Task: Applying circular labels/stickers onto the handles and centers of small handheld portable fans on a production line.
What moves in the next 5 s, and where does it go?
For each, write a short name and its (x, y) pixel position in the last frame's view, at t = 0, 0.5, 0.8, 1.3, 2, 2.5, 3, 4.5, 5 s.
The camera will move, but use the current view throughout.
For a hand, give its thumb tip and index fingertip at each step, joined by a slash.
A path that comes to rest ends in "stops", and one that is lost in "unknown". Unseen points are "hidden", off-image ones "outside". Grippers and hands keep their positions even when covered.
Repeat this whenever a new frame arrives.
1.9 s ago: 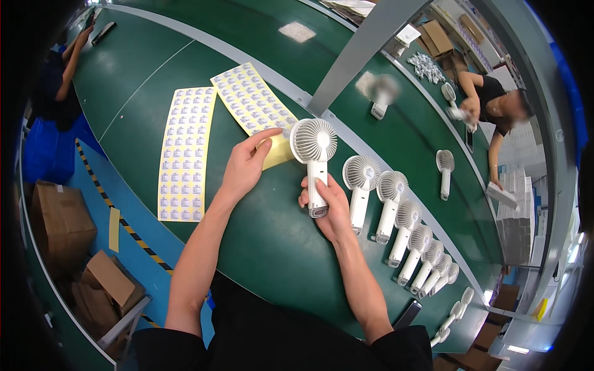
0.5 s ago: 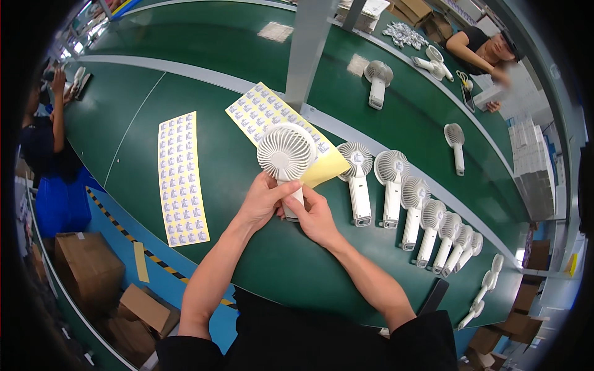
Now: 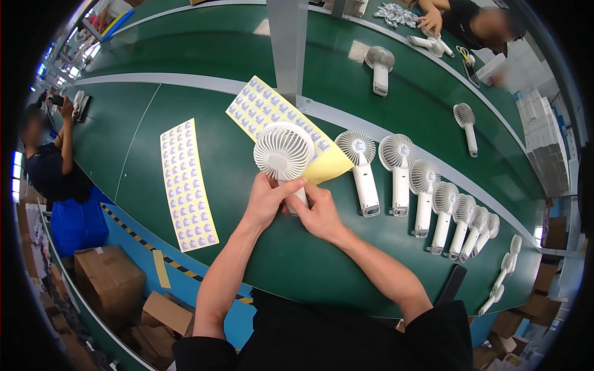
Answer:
white handheld fan: (289, 171) (273, 177) (265, 175) (285, 158) (274, 180) (297, 170) (294, 194) (290, 207) (290, 207)
partly used yellow sticker sheet: (283, 123) (266, 125) (254, 123) (249, 132) (265, 129) (225, 129) (244, 123) (250, 132) (250, 131)
left hand: (301, 180)/(299, 175) (219, 162)/(262, 144) (206, 158)/(248, 140) (251, 151)/(271, 139) (290, 182)/(289, 165) (233, 145)/(224, 129) (249, 150)/(245, 131) (281, 166)/(273, 142) (281, 166)/(273, 142)
right hand: (287, 195)/(287, 192) (282, 201)/(288, 179) (281, 204)/(285, 181) (307, 179)/(289, 175) (287, 205)/(275, 195) (296, 184)/(290, 178) (292, 206)/(303, 203) (293, 181)/(298, 176) (294, 180)/(298, 176)

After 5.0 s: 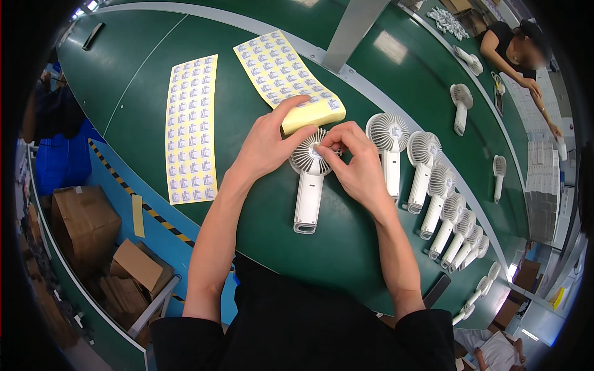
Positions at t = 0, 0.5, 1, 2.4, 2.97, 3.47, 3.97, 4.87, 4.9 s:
white handheld fan: (310, 177) (310, 177) (331, 174) (457, 95) stops
white handheld fan: (480, 290) (480, 290) (480, 290) (480, 290) (480, 292) (475, 292) (497, 269) (354, 145) (353, 146)
partly used yellow sticker sheet: (287, 83) (288, 82) (280, 79) (295, 95) (298, 95) (298, 96) (307, 102) (304, 84) (305, 82)
left hand: (313, 130)/(309, 101) (312, 130)/(309, 102) (302, 112)/(298, 93) (297, 115)/(296, 99) (301, 117)/(299, 99) (301, 116)/(295, 97) (310, 120)/(303, 101) (295, 128)/(305, 120) (302, 134)/(310, 128)
right hand: (322, 149)/(327, 145) (329, 135)/(342, 129) (335, 190)/(350, 182) (467, 247)/(460, 256) (468, 287)/(471, 294) (463, 289)/(466, 295) (485, 260)/(482, 255) (337, 159)/(329, 145) (336, 160)/(327, 146)

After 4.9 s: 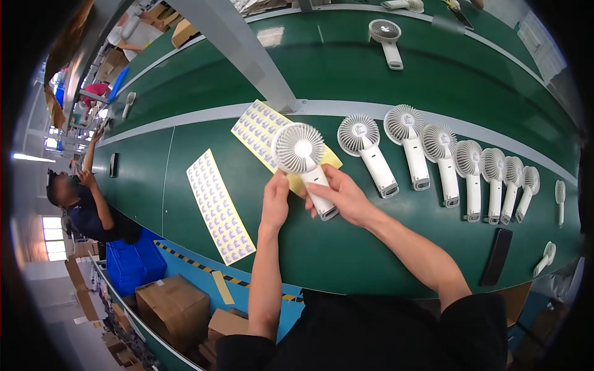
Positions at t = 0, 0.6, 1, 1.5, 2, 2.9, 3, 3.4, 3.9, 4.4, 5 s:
white handheld fan: (307, 167) (296, 185) (294, 175) (296, 178) (296, 177) (283, 164) (281, 164) (283, 165) (288, 174) (302, 178) (321, 213)
partly used yellow sticker sheet: (267, 137) (291, 144) (296, 135) (302, 139) (297, 137) (274, 134) (271, 134) (275, 135) (265, 138) (245, 154) (274, 147)
left hand: (285, 175)/(295, 165) (310, 193)/(304, 159) (305, 182)/(300, 162) (308, 185)/(301, 163) (285, 174)/(293, 167) (260, 161)/(272, 155) (255, 162)/(268, 156) (258, 160)/(270, 155) (259, 171)/(271, 164) (256, 163)/(248, 149) (285, 175)/(281, 156)
right hand: (312, 182)/(306, 174) (305, 209)/(301, 204) (300, 201)/(298, 190) (301, 204)/(302, 199) (300, 204)/(299, 198) (283, 194)/(293, 179) (284, 197)/(292, 181) (286, 199)/(294, 185) (288, 206)/(297, 185) (301, 198)/(306, 187) (320, 167)/(320, 148)

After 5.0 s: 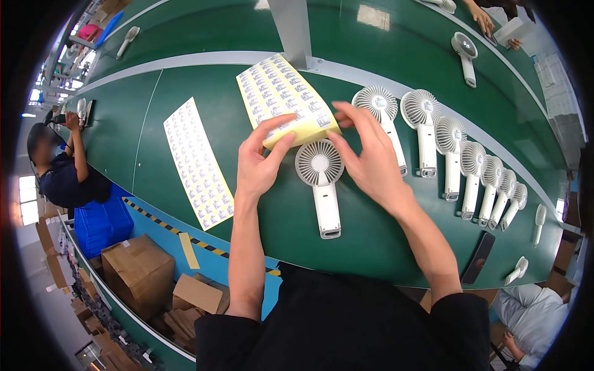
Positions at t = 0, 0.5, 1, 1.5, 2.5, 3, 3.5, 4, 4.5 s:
white handheld fan: (323, 184) (323, 184) (323, 184) (323, 184) (328, 182) (373, 44) (386, 30) stops
partly used yellow sticker sheet: (284, 100) (277, 103) (276, 108) (276, 110) (268, 104) (253, 106) (258, 108) stops
small round sticker: (323, 121) (313, 126) (320, 160) (320, 160) (324, 159) hidden hidden hidden hidden
left hand: (292, 134)/(290, 112) (294, 135)/(293, 121) (314, 150)/(302, 113) (314, 150)/(303, 114) (311, 143)/(302, 112) (280, 119)/(280, 106) stops
right hand: (337, 132)/(342, 111) (325, 132)/(323, 120) (327, 161)/(330, 154) (327, 162)/(329, 155) (321, 201)/(348, 191) (389, 51)/(378, 56) outside/(473, 370) unknown

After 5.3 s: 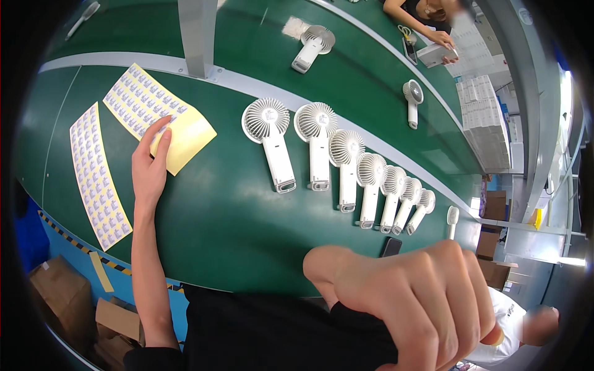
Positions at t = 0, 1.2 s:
right hand: (504, 335)/(426, 350) (510, 293)/(449, 322)

